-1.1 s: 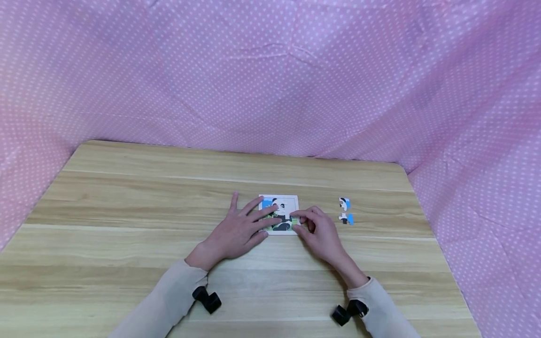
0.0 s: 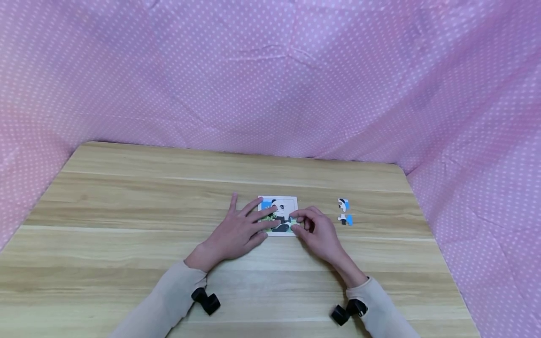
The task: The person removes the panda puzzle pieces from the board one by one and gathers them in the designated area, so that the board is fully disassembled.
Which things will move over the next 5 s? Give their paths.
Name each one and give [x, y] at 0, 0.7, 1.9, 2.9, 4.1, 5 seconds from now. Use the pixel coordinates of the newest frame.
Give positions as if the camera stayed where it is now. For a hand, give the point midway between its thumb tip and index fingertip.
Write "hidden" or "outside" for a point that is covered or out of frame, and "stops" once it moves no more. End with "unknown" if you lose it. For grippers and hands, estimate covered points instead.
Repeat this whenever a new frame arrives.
green corner puzzle piece with panda foot: [292, 224] [292, 225] [291, 224] [291, 225] [319, 229] [342, 234]
right hand: [289, 224] [288, 226] [287, 226] [289, 227] [319, 232] [343, 237]

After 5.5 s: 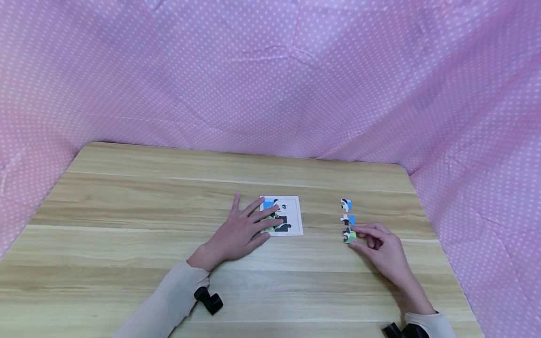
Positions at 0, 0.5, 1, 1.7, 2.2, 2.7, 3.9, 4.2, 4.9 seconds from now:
right hand: [351, 239] [354, 240] [354, 239] [356, 239] [359, 234] [351, 233] [312, 219] [300, 216] [288, 207]

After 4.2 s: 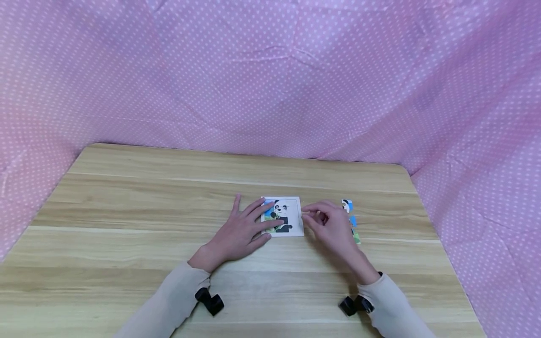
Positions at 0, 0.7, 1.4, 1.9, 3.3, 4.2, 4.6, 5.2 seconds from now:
panda face puzzle piece: [281, 205] [281, 205] [281, 205] [281, 205] [281, 204] [280, 203] [287, 192] [291, 192]
right hand: [301, 217] [289, 207] [288, 205] [287, 205] [288, 204] [286, 202] [289, 197] [292, 197]

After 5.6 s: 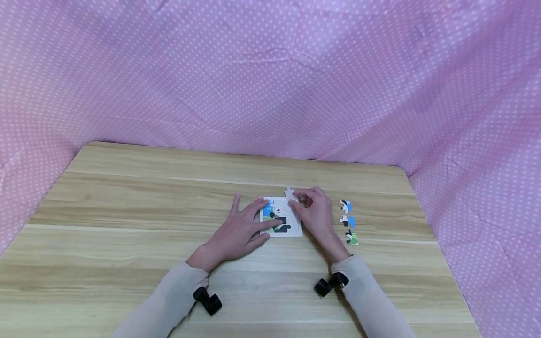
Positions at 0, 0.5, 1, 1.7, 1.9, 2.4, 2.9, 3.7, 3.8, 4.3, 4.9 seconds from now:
panda face puzzle piece: [290, 193] [289, 192] [289, 194] [290, 192] [295, 192] [314, 193] [325, 197] [328, 202] stops
right hand: [290, 199] [294, 198] [290, 198] [296, 194] [300, 193] [321, 194] [331, 199] [336, 204] stops

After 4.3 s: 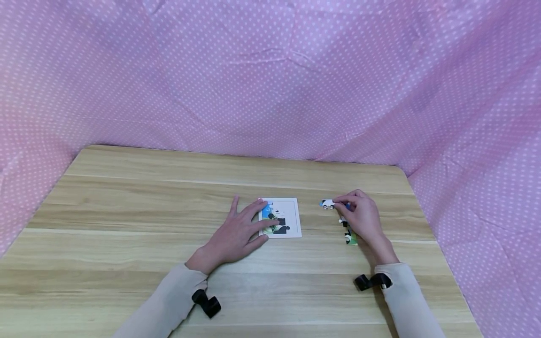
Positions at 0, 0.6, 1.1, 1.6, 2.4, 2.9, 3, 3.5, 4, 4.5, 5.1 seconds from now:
right hand: [335, 204] [335, 204] [329, 202] [311, 207] [283, 212] [276, 216] [276, 216] [277, 217] [277, 216] [277, 216] [280, 212]

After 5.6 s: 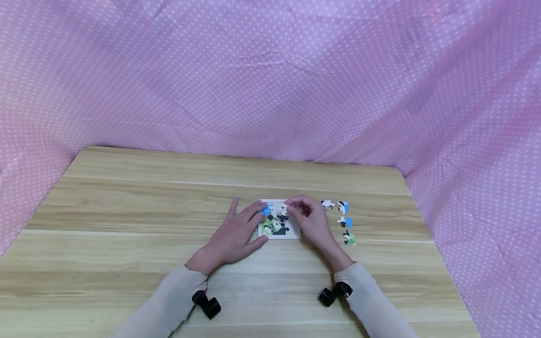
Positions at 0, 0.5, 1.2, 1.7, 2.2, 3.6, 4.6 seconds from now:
black and white panda chest puzzle piece: [282, 214] [292, 214] [317, 217] [327, 219] [330, 219] [330, 218] hidden
right hand: [285, 207] [296, 206] [320, 211] [330, 213] [332, 212] [334, 219] [305, 226]

